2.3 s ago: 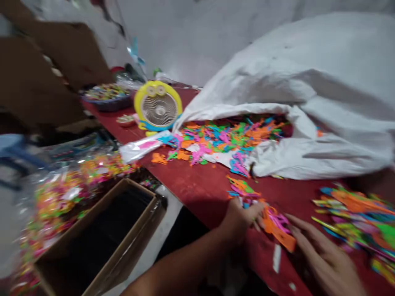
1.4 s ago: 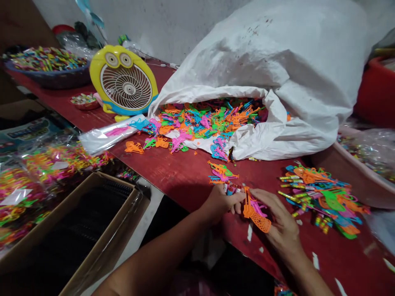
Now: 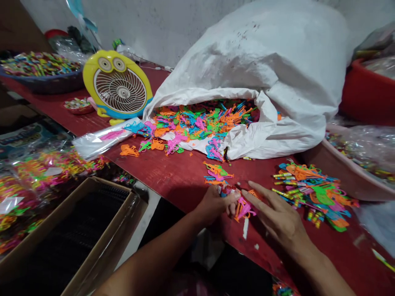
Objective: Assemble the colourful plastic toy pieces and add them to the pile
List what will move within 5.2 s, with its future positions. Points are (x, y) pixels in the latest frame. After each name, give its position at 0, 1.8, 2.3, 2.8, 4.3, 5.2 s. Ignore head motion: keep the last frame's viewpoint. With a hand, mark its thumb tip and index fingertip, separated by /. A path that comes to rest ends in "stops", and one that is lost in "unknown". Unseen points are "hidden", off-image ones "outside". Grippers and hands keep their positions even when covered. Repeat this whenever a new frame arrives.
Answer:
orange and pink toy gun pair: (244, 207) hidden (314, 178) stops
green and orange toy gun pair: (217, 170) (217, 170) (217, 170) (215, 168) (253, 193) (255, 199)
handful of small colourful toy darts: (226, 191) (209, 185) (209, 186) (209, 187) (231, 199) (232, 200)
left hand: (244, 195)/(238, 209) (226, 185)/(221, 179) (225, 184)/(223, 190) (225, 184)/(222, 183) (239, 201)/(241, 202) (237, 201)/(242, 199)

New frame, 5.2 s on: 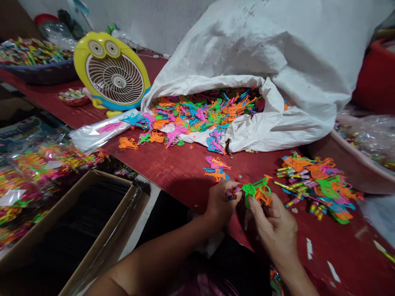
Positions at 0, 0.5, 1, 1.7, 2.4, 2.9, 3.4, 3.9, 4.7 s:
green and orange toy gun pair: (257, 192) (256, 190) (326, 178) stops
pink and orange toy gun pair: (217, 164) (217, 164) (217, 164) (229, 168) (258, 206) (257, 193) (256, 196) (252, 194) (251, 195)
handful of small colourful toy darts: (233, 192) (235, 197) (211, 183) (204, 179) (231, 189) (236, 190) (231, 194) (232, 197) (232, 197)
left hand: (239, 194)/(243, 192) (241, 195)/(243, 202) (230, 186)/(225, 183) (219, 174)/(218, 181) (247, 190)/(244, 195) (244, 193)/(240, 200) (241, 198)/(240, 201) (236, 197)/(242, 198) (236, 196)/(241, 199)
right hand: (250, 201)/(254, 207) (248, 198)/(248, 202) (343, 170)/(357, 159) (241, 180)/(238, 179) (260, 206)/(247, 193) (253, 198)/(250, 201) (251, 201)/(250, 203) (248, 198)/(249, 208) (246, 200)/(246, 208)

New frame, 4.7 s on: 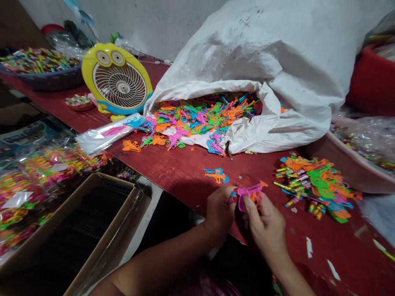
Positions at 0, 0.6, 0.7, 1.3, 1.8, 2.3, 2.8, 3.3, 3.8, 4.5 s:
pink and orange toy gun pair: (251, 195) (256, 196) (258, 197) (256, 195) (255, 195) (292, 185) (336, 174) stops
blue and orange toy gun pair: (216, 175) (216, 175) (216, 175) (216, 175) (216, 175) (216, 175) (216, 175) (214, 179) (236, 181) (255, 183)
handful of small colourful toy darts: (232, 197) (235, 198) (237, 197) (237, 201) (236, 202) (225, 196) (202, 181) (196, 178) (210, 180) (232, 189)
left hand: (236, 196)/(241, 199) (239, 198)/(245, 192) (241, 198)/(246, 193) (240, 200)/(246, 194) (241, 200)/(246, 201) (239, 194)/(241, 188) (210, 181)/(211, 181) (207, 176)/(206, 171) (220, 180)/(219, 182) (236, 191)/(235, 197)

